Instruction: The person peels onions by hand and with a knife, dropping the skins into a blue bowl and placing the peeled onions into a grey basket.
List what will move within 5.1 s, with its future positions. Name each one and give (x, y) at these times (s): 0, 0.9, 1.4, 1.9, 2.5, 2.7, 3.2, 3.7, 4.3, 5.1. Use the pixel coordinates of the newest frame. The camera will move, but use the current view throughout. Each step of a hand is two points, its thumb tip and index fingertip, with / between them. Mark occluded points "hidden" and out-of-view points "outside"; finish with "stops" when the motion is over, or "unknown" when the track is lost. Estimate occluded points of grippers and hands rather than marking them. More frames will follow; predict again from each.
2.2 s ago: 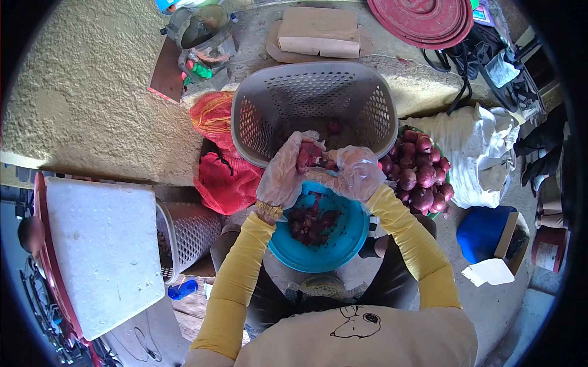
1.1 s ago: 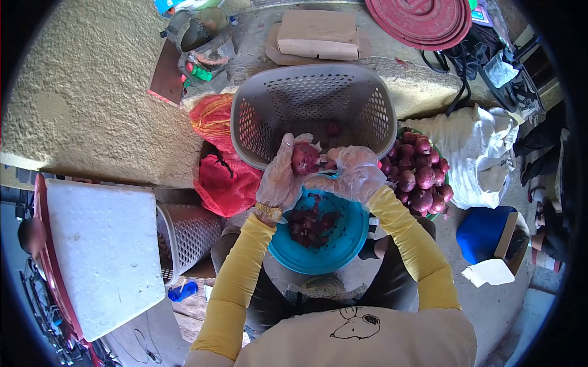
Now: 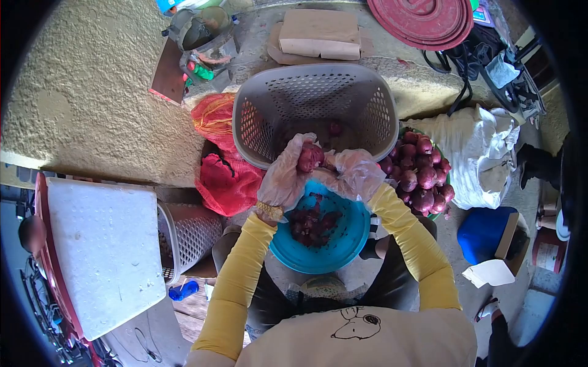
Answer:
red onion: (311, 157) (309, 158) (310, 159) (293, 156) (296, 158) (303, 159) (304, 159) (305, 159) (300, 157) (305, 159)
red utility knife: (331, 167) (331, 163) (329, 169) (338, 195) (328, 180) (329, 164) (331, 162) (331, 162) (330, 188) (333, 161)
left hand: (292, 139)/(312, 138) (291, 140)/(311, 143) (291, 139)/(311, 142) (266, 133)/(300, 140) (279, 137)/(299, 137) (283, 137)/(304, 137) (288, 138)/(308, 137) (295, 140)/(312, 139) (282, 135)/(303, 139) (288, 138)/(308, 138)
right hand: (315, 177)/(323, 164) (312, 178)/(335, 158) (313, 178)/(330, 166) (312, 222)/(325, 206) (308, 206)/(321, 184) (307, 186)/(318, 158) (308, 179)/(323, 158) (310, 175)/(321, 160) (312, 207)/(331, 193) (309, 184)/(326, 156)

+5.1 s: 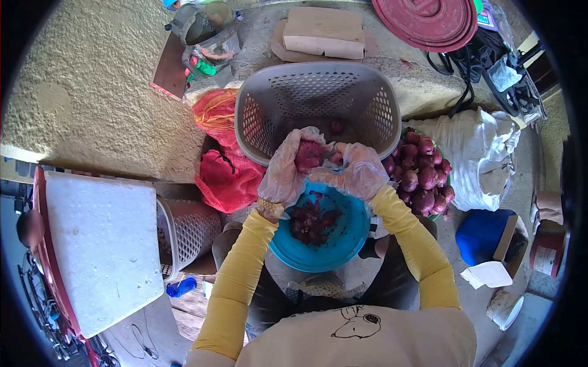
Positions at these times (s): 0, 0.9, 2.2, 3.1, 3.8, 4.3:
right hand: (313, 181)/(329, 154) (317, 166)/(324, 168) (319, 187)/(323, 170) (313, 182)/(328, 152) (311, 176)/(323, 161) (314, 176)/(326, 155)

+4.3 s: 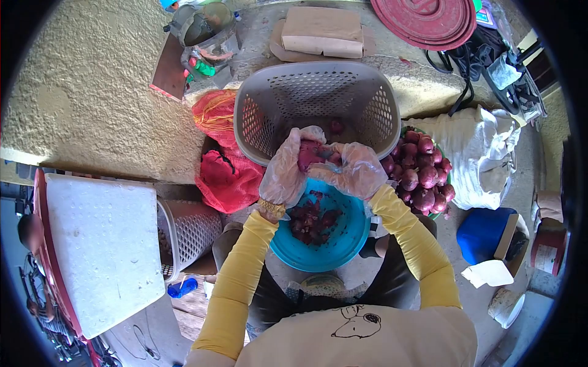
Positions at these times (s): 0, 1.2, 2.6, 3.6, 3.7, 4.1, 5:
red onion: (311, 154) (310, 156) (308, 155) (301, 154) (300, 155) (298, 150) (301, 156)
red utility knife: (335, 158) (332, 159) (334, 156) (341, 190) (340, 194) (339, 198) (331, 158)
left hand: (290, 134)/(319, 138) (286, 133)/(312, 137) (298, 140)/(309, 141) (276, 130)/(300, 135) (276, 130)/(304, 137) (274, 129)/(302, 134) (282, 133)/(307, 141)
right hand: (313, 176)/(325, 154) (310, 178)/(328, 154) (315, 170)/(335, 153) (309, 212)/(321, 199) (308, 217)/(323, 204) (312, 226)/(323, 208) (316, 177)/(334, 154)

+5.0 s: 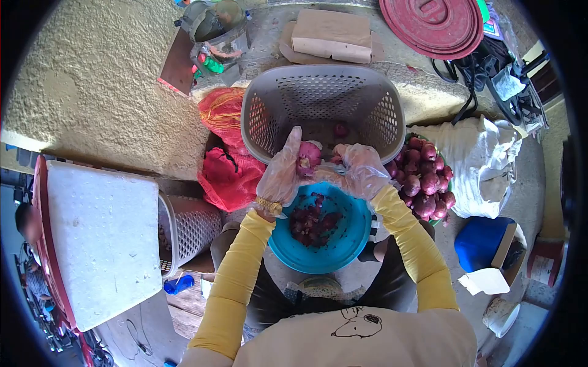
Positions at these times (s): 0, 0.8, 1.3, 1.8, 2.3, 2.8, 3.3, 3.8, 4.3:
red onion: (308, 157) (314, 158) (309, 154) (314, 156) (305, 152) (304, 148) (302, 148) (314, 146) (316, 144)
red utility knife: (337, 160) (335, 169) (334, 166) (337, 164) (334, 182) (340, 192) (335, 175) (348, 153) (364, 147)
left hand: (291, 132)/(314, 142) (303, 136)/(319, 153) (288, 130)/(312, 144) (299, 135)/(317, 149) (284, 126)/(309, 141) (287, 126)/(310, 130) (284, 129)/(305, 128) (304, 137)/(314, 127) (328, 159)/(308, 122)
right hand: (322, 178)/(340, 157) (320, 182)/(334, 171) (315, 181)/(339, 161) (319, 175)/(338, 160) (313, 201)/(323, 188) (319, 224)/(329, 199) (317, 200)/(331, 175) (326, 167)/(342, 157) (352, 131)/(348, 141)

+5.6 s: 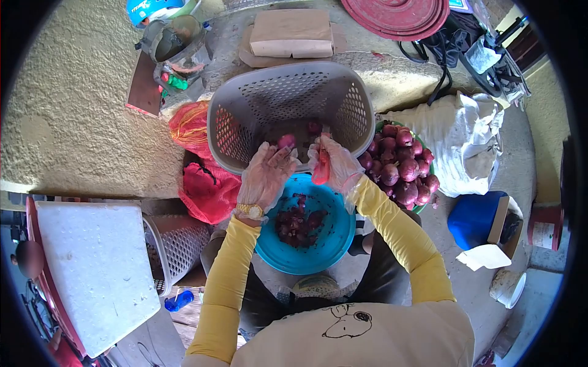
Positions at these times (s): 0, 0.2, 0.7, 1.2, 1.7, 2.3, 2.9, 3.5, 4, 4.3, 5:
red onion: (409, 170) (409, 170) (409, 166) (416, 169) (301, 179) (286, 168) stops
red utility knife: (322, 161) (328, 153) (416, 161) (430, 156) (328, 168) (332, 188) (335, 188) (322, 181) (315, 183) (314, 183) (308, 175)
left hand: (262, 145)/(278, 144) (264, 144)/(278, 142) (260, 145)/(273, 142) (256, 143)/(269, 140) (283, 163)/(309, 156) (294, 181)/(280, 147) (305, 182)/(287, 144) (302, 177)/(284, 145) (302, 175)/(284, 144) stops
right hand: (322, 134)/(317, 142) (320, 126)/(318, 135) (402, 170)/(418, 151) (405, 163)/(416, 147) (300, 185)/(305, 161) (318, 177)/(315, 170) (333, 198)/(333, 181) (323, 203)/(329, 177) (317, 206)/(325, 178) (316, 210)/(325, 179) (308, 211)/(314, 176)

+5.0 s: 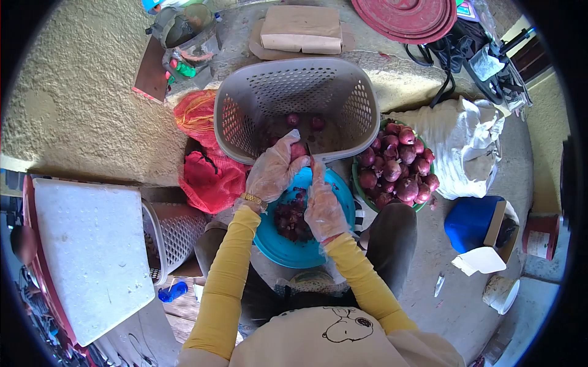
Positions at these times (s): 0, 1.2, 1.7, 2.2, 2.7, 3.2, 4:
red onion: (297, 152) (297, 155) (279, 143) (273, 139) (267, 132) (281, 137) (276, 141)
red utility knife: (313, 165) (314, 181) (337, 160) (332, 137) (331, 128) (325, 132) (321, 126)
left hand: (307, 160)/(294, 136) (305, 164)/(293, 136) (262, 129)/(280, 128) (251, 123)/(277, 124) (245, 117)/(272, 117) (259, 120)/(285, 121) (257, 121)/(285, 125)
right hand: (312, 202)/(320, 166) (309, 202)/(322, 174) (345, 151)/(328, 147) (334, 117)/(317, 121) (337, 116)/(319, 118) (328, 124)/(311, 117) (323, 126)/(313, 126)

